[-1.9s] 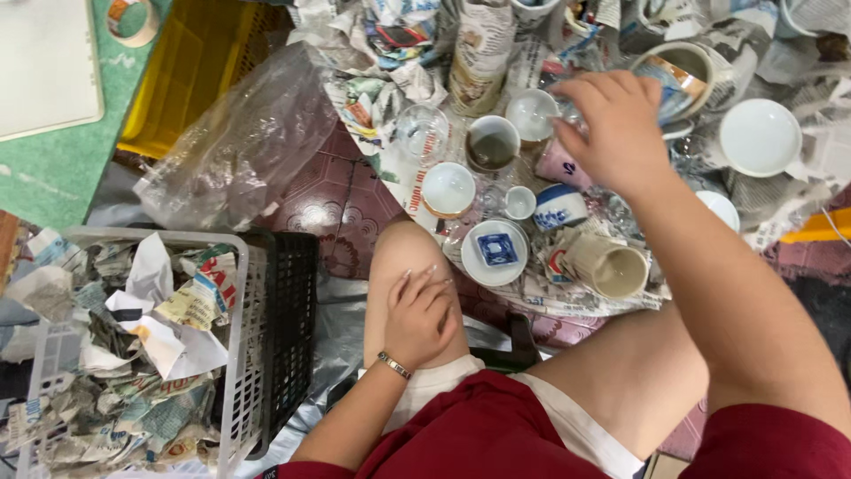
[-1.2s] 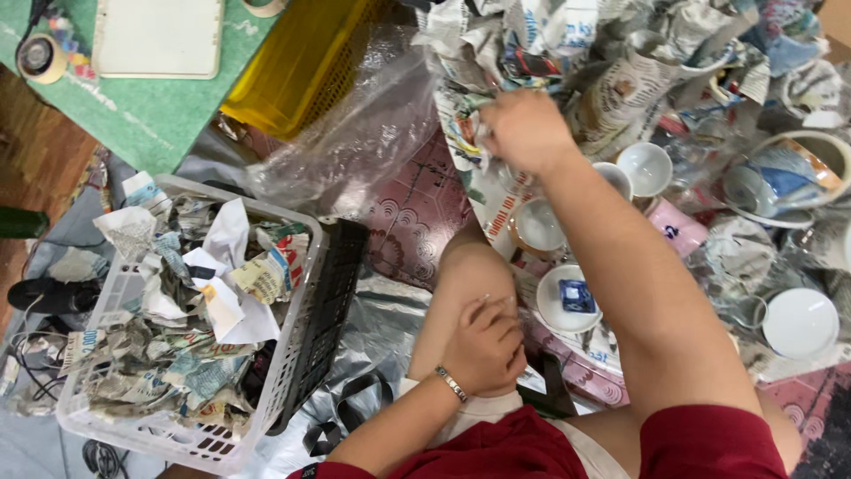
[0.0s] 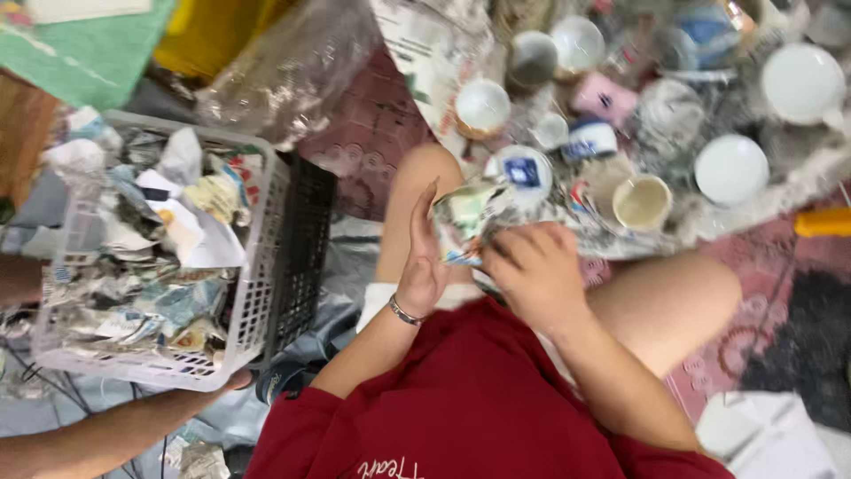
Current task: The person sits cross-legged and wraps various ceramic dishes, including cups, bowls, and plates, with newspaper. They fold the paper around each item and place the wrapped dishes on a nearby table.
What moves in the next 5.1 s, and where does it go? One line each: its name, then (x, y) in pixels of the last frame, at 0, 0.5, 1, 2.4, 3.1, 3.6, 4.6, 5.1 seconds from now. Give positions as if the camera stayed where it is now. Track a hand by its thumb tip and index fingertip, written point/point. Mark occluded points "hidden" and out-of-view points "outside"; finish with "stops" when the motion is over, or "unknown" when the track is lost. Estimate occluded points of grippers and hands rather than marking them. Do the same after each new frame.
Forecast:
newspaper sheet with colourful picture: (472, 221) (575, 321) (566, 329) (546, 326) (555, 310) (498, 263) (480, 242) (449, 242)
orange-brown cup with white interior: hidden hidden hidden (560, 327) (612, 312) (654, 300) (753, 182) (721, 179)
left hand: (437, 260)/(441, 207) (546, 305)/(565, 282) (521, 286)/(564, 291) (503, 271)/(543, 279) (515, 270)/(539, 274) (456, 251)/(465, 252) (436, 257)/(439, 253) (426, 268)/(412, 247)
right hand: (492, 266)/(483, 248) (578, 341)/(586, 316) (592, 341)/(599, 333) (664, 311)/(674, 308) (574, 349)/(577, 344) (648, 337)/(649, 323) (729, 222)/(750, 203) (461, 322)/(440, 316)

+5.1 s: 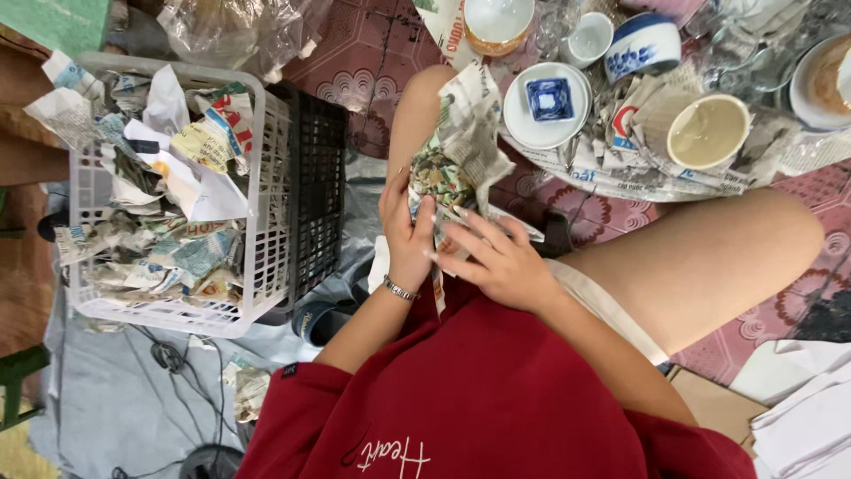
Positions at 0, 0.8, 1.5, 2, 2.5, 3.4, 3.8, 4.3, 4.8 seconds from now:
newspaper sheet with colourful picture: (455, 170) (448, 206) (460, 206) (470, 196) (460, 202) (459, 201) (454, 201) (460, 201) (465, 190)
left hand: (429, 200)/(414, 173) (404, 223)/(418, 188) (391, 225)/(381, 229) (407, 239)/(398, 231) (390, 219)/(373, 235) (493, 234)/(493, 182) (492, 228)/(488, 183) (489, 225)/(483, 173) (475, 219)/(464, 167)
right hand: (466, 261)/(440, 256) (478, 258)/(472, 214) (507, 222)/(501, 215) (527, 211)/(517, 200) (518, 242)/(517, 233) (511, 240)/(515, 220) (506, 192)/(494, 194) (516, 204)/(504, 204) (523, 223)/(521, 210)

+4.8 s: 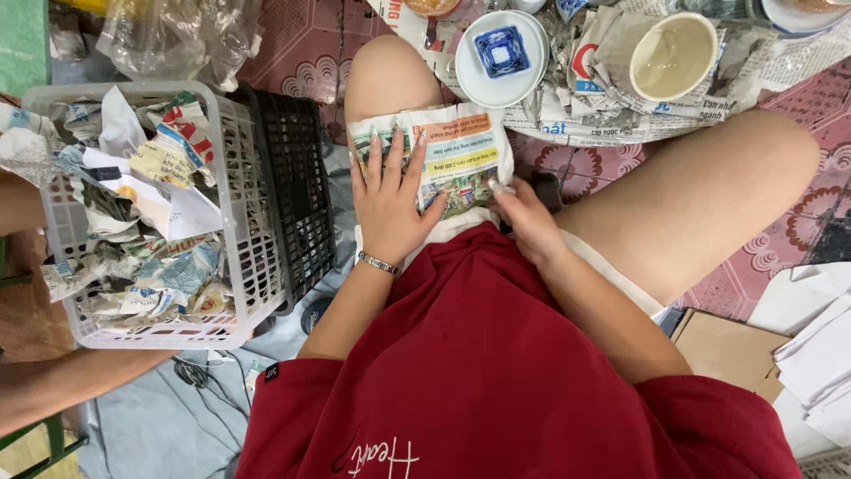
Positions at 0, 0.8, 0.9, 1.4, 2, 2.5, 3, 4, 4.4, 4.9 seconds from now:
newspaper sheet with colourful picture: (432, 165) (439, 163) (439, 164) (412, 163) (411, 160) (411, 185) (420, 190) (526, 218) (527, 203) (536, 176)
left hand: (443, 193)/(421, 141) (444, 195)/(419, 142) (445, 194)/(420, 141) (446, 190)/(416, 147) (422, 197)/(414, 164) (414, 188)/(415, 188) (421, 199)/(423, 189) (467, 221)/(477, 222) (494, 232)/(503, 220) (512, 252)/(518, 227)
right hand: (499, 190)/(497, 176) (516, 193)/(494, 188) (516, 192)/(496, 184) (442, 233)/(438, 182) (431, 232)/(417, 192) (443, 270)/(420, 242) (450, 282)/(449, 218) (549, 242)/(549, 224) (573, 232)/(568, 201) (576, 202)/(572, 180)

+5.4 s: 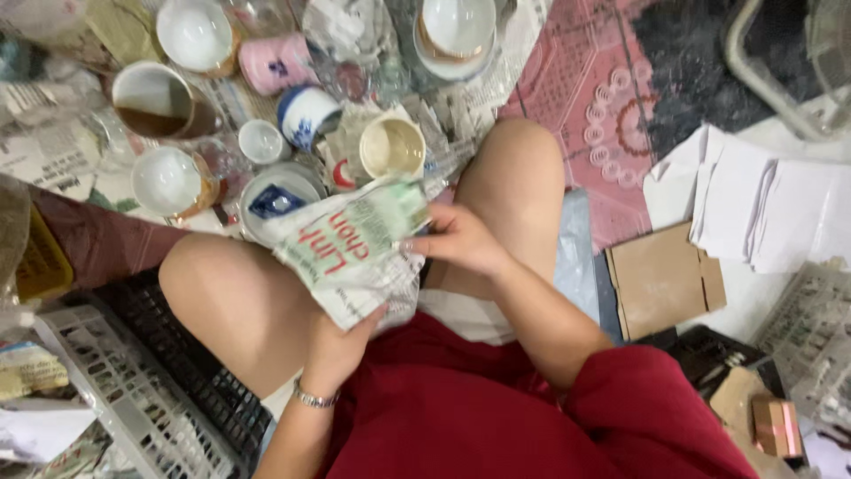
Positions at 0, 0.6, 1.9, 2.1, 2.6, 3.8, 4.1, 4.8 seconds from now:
newspaper sheet with colourful picture: (356, 249) (368, 246) (357, 242) (360, 237) (375, 262) (394, 280) (414, 287) (402, 285)
left hand: (381, 305)/(374, 286) (381, 305)/(377, 286) (362, 296)/(362, 282) (362, 298)/(363, 287) (365, 299)/(369, 293) (368, 306)/(371, 296) (379, 296)/(384, 289) (380, 283)/(381, 263)
right hand: (407, 248)/(393, 222) (420, 235)/(408, 221) (409, 256)/(398, 232) (406, 244)/(398, 226) (418, 239)/(401, 220) (418, 237)/(409, 235) (421, 251)/(416, 249) (411, 254)/(406, 250)

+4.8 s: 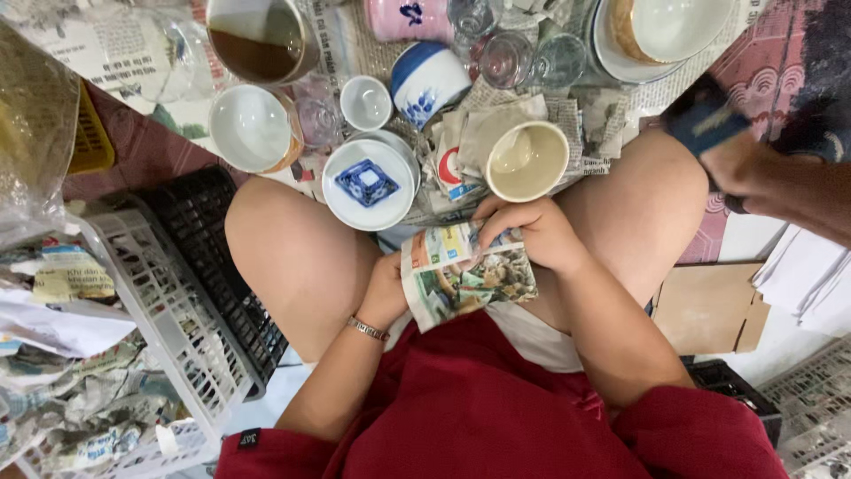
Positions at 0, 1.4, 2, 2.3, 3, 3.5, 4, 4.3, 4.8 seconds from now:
newspaper sheet with colourful picture: (465, 273) (370, 314) (350, 305) (392, 287) (433, 262) (424, 270) (459, 305) (464, 292) (470, 305)
left hand: (439, 260)/(444, 237) (315, 333)/(329, 321) (324, 333)/(320, 321) (376, 319)/(373, 297) (391, 274)/(399, 246) (386, 258)/(391, 242) (429, 330)/(430, 289) (436, 290)/(448, 280) (427, 292)/(446, 278)
right hand: (489, 247)/(486, 242) (421, 284)/(393, 292) (419, 284)/(406, 235) (434, 303)/(431, 228) (464, 253)/(454, 241) (469, 294)/(459, 252) (502, 293)/(495, 283) (491, 301)/(490, 243) (498, 282)/(489, 283)

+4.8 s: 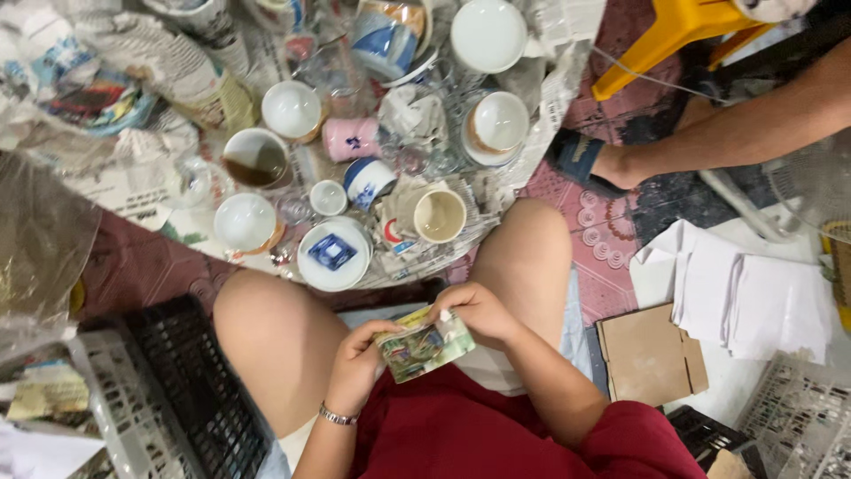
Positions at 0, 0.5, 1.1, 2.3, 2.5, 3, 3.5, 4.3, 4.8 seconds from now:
newspaper sheet with colourful picture: (424, 343) (417, 341) (412, 327) (411, 309) (416, 315) (408, 313) (405, 302) (415, 308) (432, 230)
left hand: (386, 342)/(399, 325) (375, 330)/(394, 327) (398, 331)/(404, 320) (402, 327)/(406, 329) (414, 340)/(410, 331) (382, 320)/(384, 315) (397, 323)/(397, 323) (397, 324)/(396, 323) (409, 247)/(415, 263)
right hand: (441, 316)/(434, 317) (448, 321)/(430, 327) (450, 313)/(427, 315) (429, 327)/(426, 290) (436, 305)/(426, 301) (431, 298)/(437, 294) (435, 300)/(431, 300) (447, 300)/(441, 289) (481, 236)/(485, 222)

